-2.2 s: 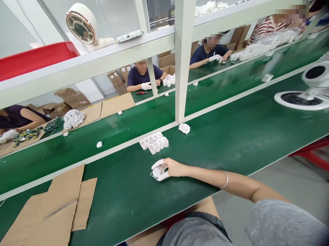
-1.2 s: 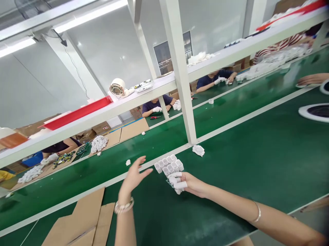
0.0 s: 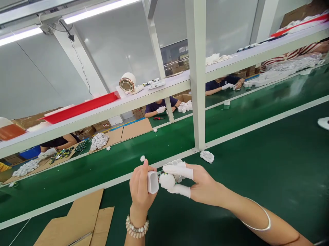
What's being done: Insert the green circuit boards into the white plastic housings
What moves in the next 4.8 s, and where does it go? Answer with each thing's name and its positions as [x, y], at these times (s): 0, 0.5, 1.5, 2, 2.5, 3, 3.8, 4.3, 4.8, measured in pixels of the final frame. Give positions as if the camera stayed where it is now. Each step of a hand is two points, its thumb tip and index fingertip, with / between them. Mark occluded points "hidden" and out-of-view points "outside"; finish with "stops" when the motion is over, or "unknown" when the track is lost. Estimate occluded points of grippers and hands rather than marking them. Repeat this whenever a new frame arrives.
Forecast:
green circuit board with white pad: [166, 180] [166, 184] [164, 178] [162, 177] [164, 180] [160, 180] [160, 167] hidden hidden
white plastic housing: [153, 182] [154, 180] [158, 173] [168, 174] hidden hidden [182, 168] [176, 143] [194, 135]
green circuit board with white pad: [142, 159] [142, 159] [142, 159] [142, 159] [142, 159] [142, 159] [142, 159] [142, 159] [150, 162]
left hand: [156, 173]/[149, 162] [158, 172]/[146, 163] [162, 172]/[147, 159] [162, 172]/[143, 154] [169, 174]/[151, 156] [174, 174]/[142, 151] [163, 168]/[140, 148] [165, 177]/[166, 169] [165, 171]/[164, 168]
right hand: [171, 188]/[161, 171] [172, 188]/[164, 170] [170, 184]/[161, 170] [166, 177]/[157, 165] [164, 186]/[157, 160] [166, 184]/[156, 172] [158, 175]/[152, 159] [172, 144]/[173, 141] unknown

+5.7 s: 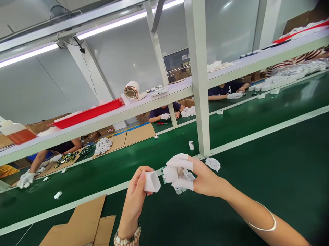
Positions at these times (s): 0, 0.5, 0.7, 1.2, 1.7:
left hand: [145, 170]/[152, 173] [146, 173]/[153, 176] [147, 172]/[154, 175] [149, 170]/[156, 175] [151, 171]/[159, 176]
right hand: [174, 184]/[166, 168] [173, 193]/[162, 175] [172, 192]/[163, 175] [174, 192]/[167, 176] [172, 192]/[168, 183]

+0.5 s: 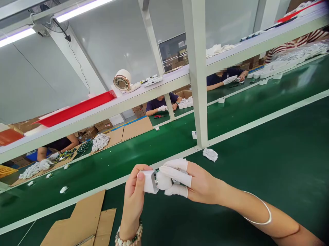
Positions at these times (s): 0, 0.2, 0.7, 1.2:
right hand: [170, 188]/[158, 172] [169, 188]/[159, 171] [171, 188]/[163, 172] [169, 188]/[164, 179]

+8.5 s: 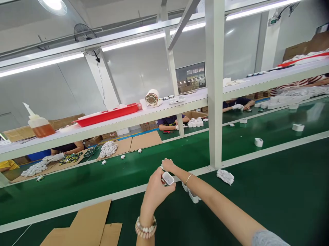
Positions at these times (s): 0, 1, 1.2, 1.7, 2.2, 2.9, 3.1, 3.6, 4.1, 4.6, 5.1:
green circuit board with white pad: [162, 167] [161, 166] [173, 175] [190, 191] [188, 192] [185, 188] [184, 188] [184, 186] [179, 186] [188, 190] [186, 189]
white plastic housing: [168, 179] [127, 200] [147, 193] [172, 192] [172, 190] [172, 186] [172, 186] [173, 185] [171, 185] [175, 190] [174, 189]
left hand: [174, 184]/[169, 181] [141, 187]/[130, 185] [152, 183]/[149, 174] [173, 182]/[173, 176] [171, 181]/[173, 175] [170, 179]/[173, 173] [169, 178]/[172, 173] [171, 178]/[174, 174] [171, 180]/[173, 175] [174, 182]/[178, 177] [173, 181]/[176, 176]
right hand: [159, 164]/[160, 161] [157, 168]/[156, 164] [171, 189]/[168, 170] [189, 211]/[186, 178] [188, 206]/[182, 178] [187, 201]/[181, 180] [185, 200]/[181, 181] [186, 194]/[182, 179] [187, 205]/[182, 164] [190, 194]/[188, 189] [187, 205]/[182, 178]

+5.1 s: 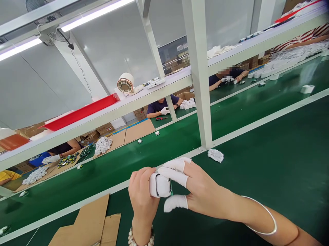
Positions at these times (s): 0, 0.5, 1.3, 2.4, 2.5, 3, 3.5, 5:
green circuit board with white pad: [163, 186] [163, 185] [160, 187] [155, 191] [155, 190] [155, 195] [156, 193] [165, 198]
white plastic housing: [155, 185] [156, 185] [155, 187] [153, 189] [153, 189] [155, 195] [155, 194] [163, 200]
left hand: [155, 176]/[156, 171] [155, 178]/[158, 172] [162, 176]/[158, 173] [164, 179]/[158, 179] [165, 179]/[159, 179] [171, 185]/[166, 191] [173, 185]/[169, 192] [182, 201]/[175, 203]
right hand: [165, 203]/[159, 175] [161, 201]/[157, 171] [159, 194]/[150, 166] [162, 208]/[155, 186] [162, 209]/[155, 187] [165, 215]/[152, 189] [165, 214]/[155, 196] [165, 191]/[157, 185]

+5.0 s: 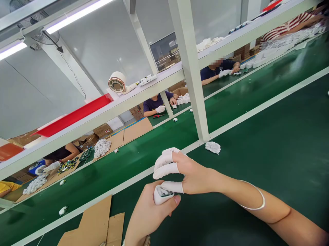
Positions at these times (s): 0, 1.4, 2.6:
green circuit board with white pad: [164, 193] [164, 194] [152, 175]
white plastic housing: [162, 195] [162, 195] [151, 177]
left hand: [180, 194]/[174, 197] [178, 194]/[170, 197] [164, 177]/[157, 182]
right hand: [163, 185]/[155, 180] [165, 188]/[156, 177] [173, 165]/[165, 158]

